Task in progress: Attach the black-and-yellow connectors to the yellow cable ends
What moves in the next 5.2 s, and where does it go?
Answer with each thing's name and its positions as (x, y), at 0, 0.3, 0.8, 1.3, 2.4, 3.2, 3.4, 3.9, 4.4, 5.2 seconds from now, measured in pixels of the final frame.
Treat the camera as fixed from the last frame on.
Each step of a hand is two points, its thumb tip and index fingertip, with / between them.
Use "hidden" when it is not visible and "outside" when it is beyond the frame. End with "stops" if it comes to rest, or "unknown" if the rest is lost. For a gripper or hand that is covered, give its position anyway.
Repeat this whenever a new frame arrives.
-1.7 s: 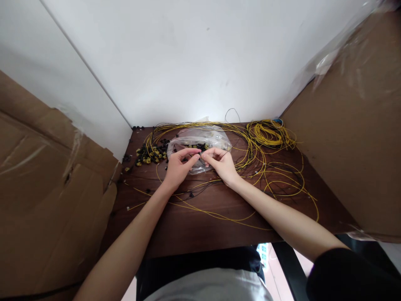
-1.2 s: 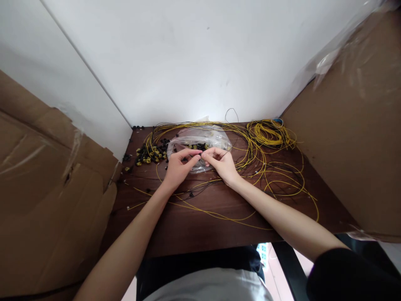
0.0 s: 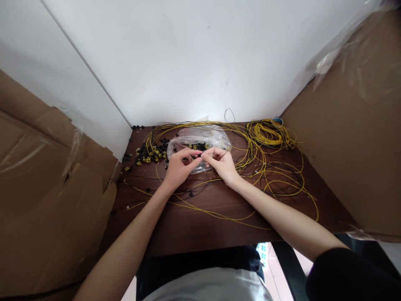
thin black cable: (226, 154) (226, 154) (225, 154) (221, 159) (224, 168) (229, 170) (229, 173) stops
left hand: (203, 159)/(204, 154) (201, 157)/(202, 153) (200, 156)/(202, 153) (191, 149)/(192, 145) (197, 154)/(199, 151) (199, 156)/(200, 153) stops
right hand: (202, 155)/(203, 158) (202, 155)/(201, 157) (201, 155)/(201, 156) (196, 171)/(192, 164) (202, 165)/(195, 167) (204, 154)/(204, 151) (205, 154)/(201, 150) (204, 154)/(201, 151) (204, 155)/(205, 154) (202, 157)/(202, 157)

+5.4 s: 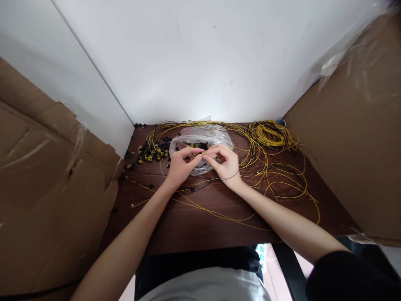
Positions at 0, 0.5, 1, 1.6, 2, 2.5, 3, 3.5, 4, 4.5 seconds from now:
thin black cable: (232, 176) (233, 178) (234, 178) (236, 183) (235, 181) (232, 180) (227, 174) (227, 175) (237, 163) (238, 164)
black-and-yellow connector: (204, 156) (204, 155) (203, 155) (203, 155) (200, 152) (195, 151) hidden hidden hidden hidden
left hand: (203, 156)/(204, 152) (204, 156)/(204, 151) (203, 158)/(203, 153) (205, 159)/(208, 150) (200, 154)/(199, 148) (196, 150)/(193, 146) (191, 150)/(195, 146) stops
right hand: (205, 156)/(205, 157) (205, 155)/(206, 155) (203, 156)/(204, 157) (206, 154)/(204, 155) (212, 150)/(209, 149) (207, 158)/(202, 159) (205, 163)/(195, 163) (202, 165)/(194, 166) (226, 143)/(226, 141) (224, 147)/(232, 150)

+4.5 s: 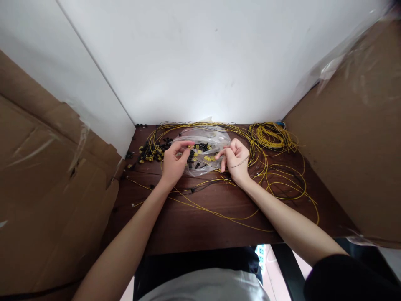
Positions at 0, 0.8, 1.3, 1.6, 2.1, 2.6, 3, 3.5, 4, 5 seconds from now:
thin black cable: (238, 165) (238, 167) (230, 175) stops
left hand: (190, 150)/(194, 144) (191, 150)/(196, 145) (192, 151)/(197, 146) (193, 151)/(198, 147) (193, 152)/(198, 147) (193, 151)/(198, 147) (193, 151)/(199, 147) (193, 152)/(198, 148) (193, 152)/(199, 149) (194, 161)/(197, 157)
right hand: (224, 148)/(232, 151) (227, 143)/(218, 160) (200, 168)/(199, 151) (199, 167)/(199, 151) (200, 168)/(197, 152) (200, 168)/(198, 158) (200, 168)/(197, 158) (203, 164)/(198, 160) (207, 158)/(201, 157) (203, 163)/(199, 159)

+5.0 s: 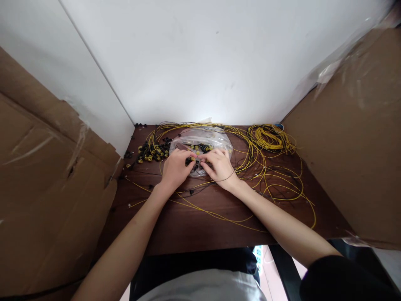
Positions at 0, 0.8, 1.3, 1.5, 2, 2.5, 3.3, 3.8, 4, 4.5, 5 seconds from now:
thin black cable: (229, 176) (229, 178) (228, 177) (228, 177) (232, 180) (233, 181) stops
small black connector cap: hidden hidden hidden (199, 164) (201, 158) stops
left hand: (193, 161)/(196, 158) (194, 161)/(197, 159) (192, 161)/(196, 157) (193, 158)/(197, 156) (199, 161)/(200, 158) (200, 161)/(201, 158) stops
right hand: (202, 163)/(198, 159) (200, 166)/(196, 162) (198, 169)/(196, 166) (199, 167)/(198, 166) (203, 160)/(202, 159) (205, 159)/(201, 160) (207, 159)/(206, 164) (208, 159)/(207, 164) (207, 158)/(206, 160) (206, 158)/(204, 157) (205, 159)/(203, 159)

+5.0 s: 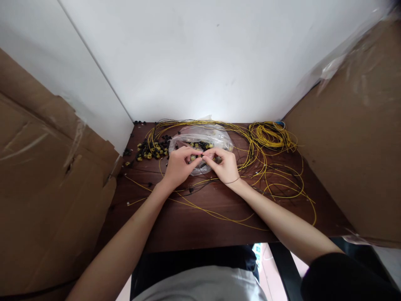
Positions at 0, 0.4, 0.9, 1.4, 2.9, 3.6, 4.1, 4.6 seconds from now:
right hand: (205, 157)/(203, 156) (203, 158)/(203, 157) (201, 159)/(200, 156) (201, 159)/(200, 160) (206, 154)/(206, 150) (205, 154)/(208, 148) (205, 155)/(208, 149) (204, 155)/(207, 152)

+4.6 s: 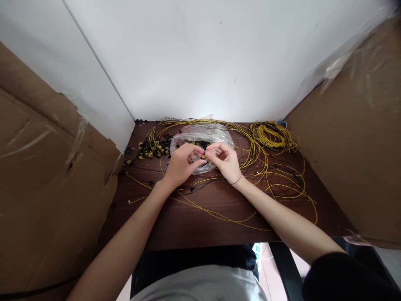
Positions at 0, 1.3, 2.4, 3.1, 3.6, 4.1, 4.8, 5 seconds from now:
thin black cable: (238, 181) (239, 181) (267, 82) (253, 142) (254, 143) (249, 151) (237, 103) (231, 112)
left hand: (205, 161)/(204, 154) (207, 159)/(209, 150) (144, 130)/(136, 123) (143, 129)/(137, 127) (147, 130)/(140, 126) (148, 131)/(141, 127) (144, 131)/(137, 128) (147, 134)/(140, 129)
right hand: (205, 154)/(208, 151) (205, 152)/(206, 152) outside/(383, 14) (296, 158)/(271, 146) (297, 125)/(275, 122) (248, 157)/(246, 159) (244, 105)/(244, 108) (239, 113)/(240, 113)

